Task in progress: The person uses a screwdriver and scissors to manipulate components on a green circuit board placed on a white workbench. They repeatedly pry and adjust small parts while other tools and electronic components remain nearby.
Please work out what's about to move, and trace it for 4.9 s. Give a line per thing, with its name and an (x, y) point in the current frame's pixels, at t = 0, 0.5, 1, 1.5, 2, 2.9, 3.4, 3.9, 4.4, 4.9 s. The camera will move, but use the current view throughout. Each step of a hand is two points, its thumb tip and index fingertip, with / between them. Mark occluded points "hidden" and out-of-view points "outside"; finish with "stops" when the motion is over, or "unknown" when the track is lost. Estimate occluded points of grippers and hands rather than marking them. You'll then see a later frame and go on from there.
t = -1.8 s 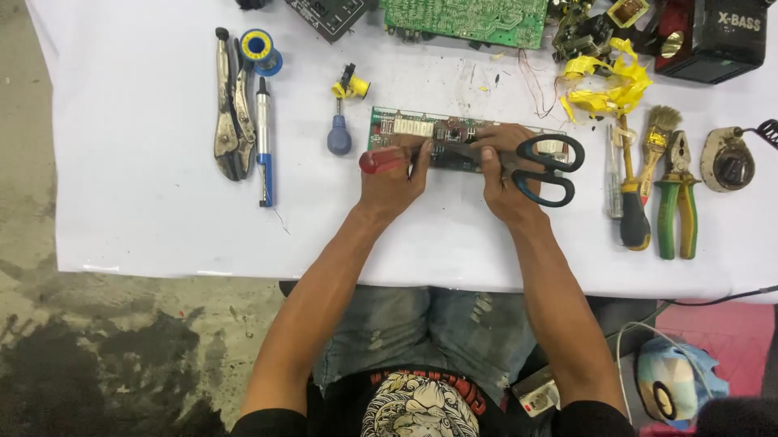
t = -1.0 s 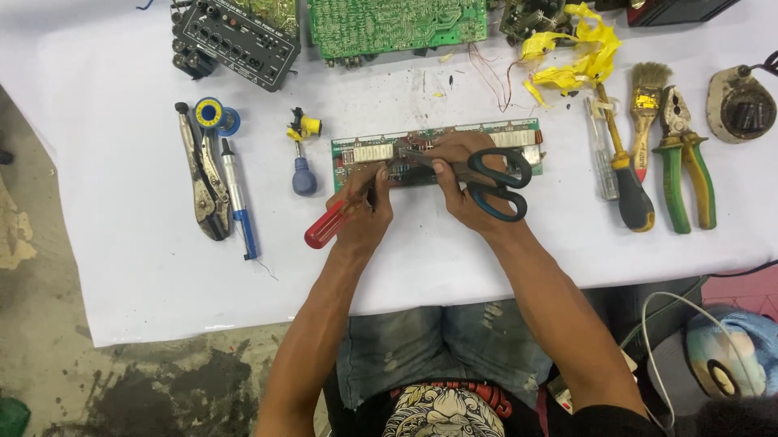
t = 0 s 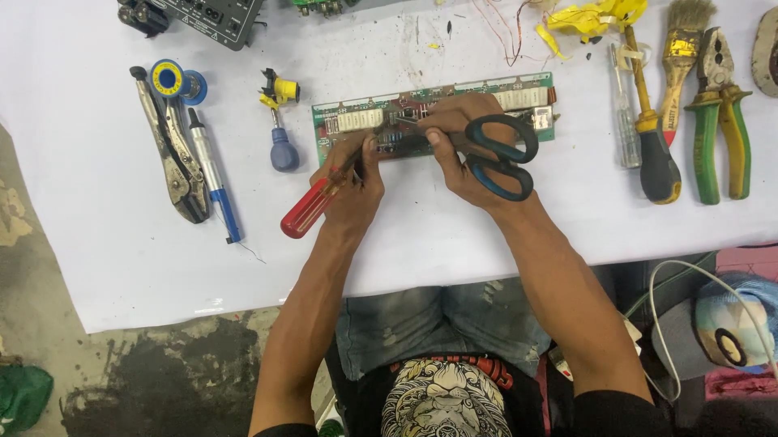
red-handled screwdriver: (328, 187) (331, 186) (344, 182) (363, 180) (368, 172) (346, 137) (356, 140) (351, 151) (363, 166) (366, 164)
black and blue scissors: (474, 146) (481, 144) (483, 145) (481, 152) (474, 150) (484, 137) (485, 136) (489, 136) (474, 148) (480, 145)
left hand: (371, 136)/(369, 134) (375, 140)/(374, 136) (384, 144)/(383, 142) (386, 144)/(385, 143) (384, 144)/(385, 141) (361, 137)/(362, 161) (369, 140)/(370, 164) (362, 142)/(365, 168) (380, 144)/(374, 140) (386, 147)/(381, 142)
right hand: (429, 131)/(420, 127) (432, 128)/(425, 127) (434, 128)/(427, 127) (434, 130)/(428, 131) (431, 131)/(427, 132) (444, 132)/(436, 132) (443, 132)/(440, 136) (442, 129)/(438, 132) (430, 131)/(425, 128) (436, 130)/(431, 126)

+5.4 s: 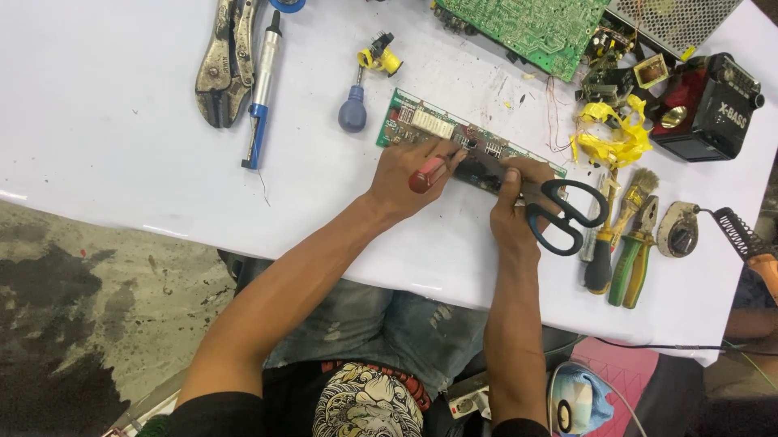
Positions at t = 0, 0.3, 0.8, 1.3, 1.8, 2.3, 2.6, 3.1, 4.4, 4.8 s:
red-handled screwdriver: (434, 169) (437, 171) (434, 169) (436, 174) (426, 134) (432, 132) (427, 135) (431, 141) (431, 169) (430, 172)
black and blue scissors: (537, 197) (530, 198) (540, 199) (536, 198) (544, 190) (551, 186) (548, 187) (550, 190) (570, 198) (575, 197)
left hand: (459, 157)/(456, 153) (462, 155)/(460, 153) (460, 159)/(459, 157) (463, 161)/(462, 156) (449, 140)/(432, 154) (452, 145)/(431, 162) (450, 145)/(431, 161) (452, 148)/(435, 157) (466, 162)/(460, 162) (476, 162)/(471, 160)
right hand: (515, 168)/(505, 165) (508, 165)/(499, 163) (519, 169)/(504, 168) (517, 168)/(504, 166) (515, 165)/(501, 166) (520, 165)/(503, 168) (517, 164)/(500, 167) (520, 167)/(506, 168) (544, 174)/(523, 176) (550, 176)/(527, 178)

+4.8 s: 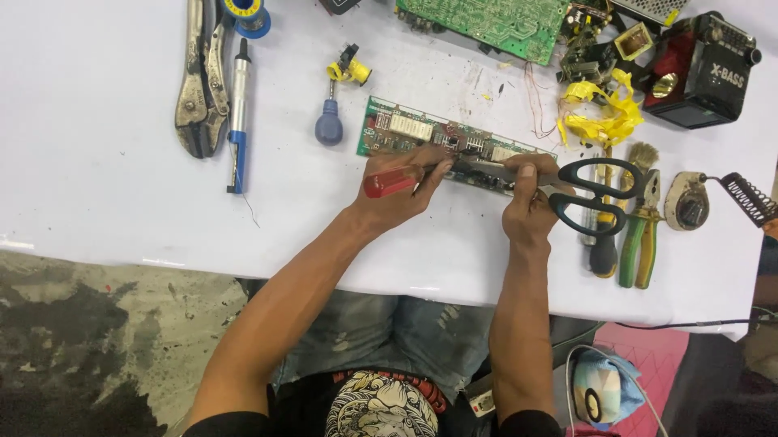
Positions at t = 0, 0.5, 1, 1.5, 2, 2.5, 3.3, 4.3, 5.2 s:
red-handled screwdriver: (407, 177) (396, 178) (389, 161) (379, 167) (405, 110) (426, 121) (445, 131) (430, 108) (403, 116)
black and blue scissors: (559, 185) (542, 192) (532, 190) (591, 197) (567, 136) (546, 149) (570, 161) (598, 159) (578, 165)
left hand: (452, 161)/(447, 161) (451, 167)/(443, 164) (442, 154)/(430, 159) (433, 149)/(432, 148) (454, 123)/(441, 129) (468, 131)/(450, 139) (470, 131)/(456, 136) (455, 123)/(443, 126) (450, 120)/(437, 124)
right hand: (531, 166)/(510, 170) (520, 163)/(507, 167) (506, 162)/(495, 165) (568, 166)/(542, 162) (545, 124)/(518, 130) (526, 131)/(507, 133) (546, 141)/(523, 146) (581, 141)/(553, 146) (555, 145)/(532, 151)

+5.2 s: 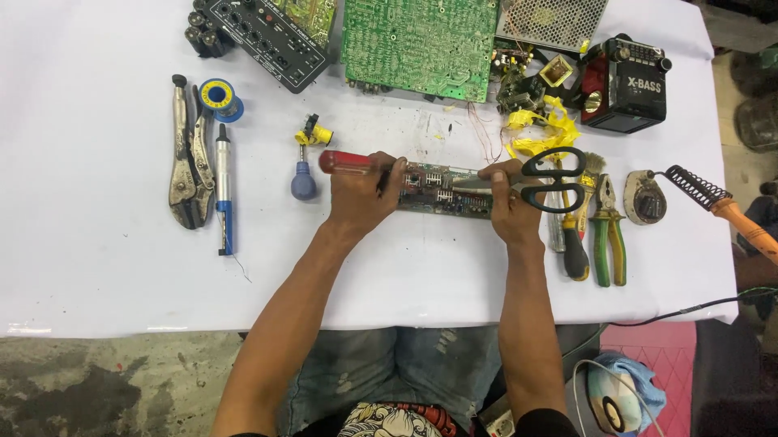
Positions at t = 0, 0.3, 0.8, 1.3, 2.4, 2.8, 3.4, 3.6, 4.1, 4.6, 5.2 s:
red-handled screwdriver: (362, 165) (373, 187) (360, 186) (358, 183) (350, 174) (364, 181) (362, 178) (356, 170) (360, 168) (364, 173) (366, 189)
black and blue scissors: (524, 182) (524, 180) (531, 180) (543, 179) (557, 176) (545, 175) (541, 175) (553, 172) (556, 172) (550, 174) (534, 177)
left hand: (403, 162)/(394, 167) (404, 183)/(395, 187) (401, 180)/(393, 186) (402, 177)/(393, 188) (391, 175)/(385, 183) (405, 178)/(395, 183) (398, 177)/(392, 184) (391, 173)/(386, 178) (392, 177)/(385, 181) (395, 178)/(388, 181) (401, 181)/(396, 181)
right hand: (500, 169)/(483, 176) (499, 170)/(481, 179) (509, 170)/(491, 177) (516, 170)/(499, 179) (538, 169)/(516, 180) (525, 170)/(500, 180) (521, 169)/(501, 181) (532, 167)/(510, 176) (536, 166)/(517, 175) (529, 169)/(507, 178) (510, 171)/(494, 177)

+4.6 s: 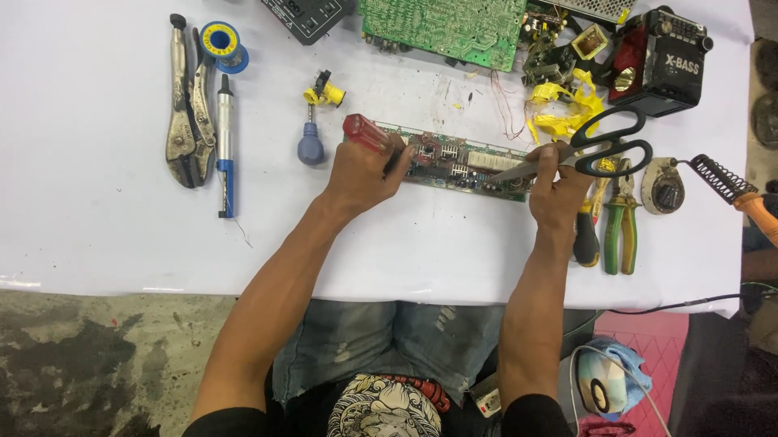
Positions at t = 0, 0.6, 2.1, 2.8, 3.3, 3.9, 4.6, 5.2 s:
red-handled screwdriver: (378, 140) (379, 157) (396, 161) (395, 168) (393, 168) (394, 169) stops
black and blue scissors: (575, 154) (557, 157) (539, 164) (540, 166) (545, 167) (538, 168) (546, 165) (546, 166)
left hand: (411, 148)/(402, 150) (417, 151)/(410, 151) (426, 157)/(416, 154) (428, 163)/(418, 167) (427, 159)/(417, 163) (428, 161)/(421, 161) (429, 158)/(422, 162) (431, 166)/(426, 165)
right hand: (554, 147)/(527, 156) (533, 148)/(514, 154) (517, 151)/(500, 155) (523, 151)/(498, 154) (525, 151)/(502, 156) (520, 150)/(499, 153) (527, 151)/(504, 153) (528, 150)/(505, 152)

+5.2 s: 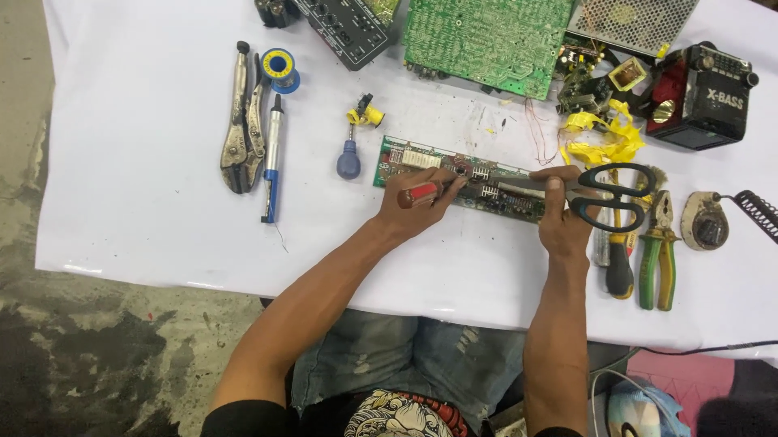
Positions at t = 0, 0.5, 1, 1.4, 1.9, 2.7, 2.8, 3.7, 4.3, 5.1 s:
black and blue scissors: (576, 193) (588, 195) (534, 210) (519, 209) (509, 212) (525, 211) (517, 209) (520, 207) (519, 208) (560, 206)
left hand: (461, 186)/(456, 186) (458, 184)/(450, 186) (454, 179)/(447, 181) (455, 179)/(447, 185) (454, 176)/(445, 183) (453, 175)/(443, 179) (452, 173)/(444, 178) (453, 175)/(446, 180) (458, 180)/(449, 186) (459, 181)/(451, 185)
right hand: (558, 176)/(535, 177) (566, 180)/(543, 185) (504, 188)/(491, 183) (495, 188)/(482, 184) (491, 189)/(480, 184) (501, 189)/(485, 185) (493, 188)/(480, 183) (496, 189)/(481, 186) (496, 186)/(481, 183) (538, 189)/(523, 186)

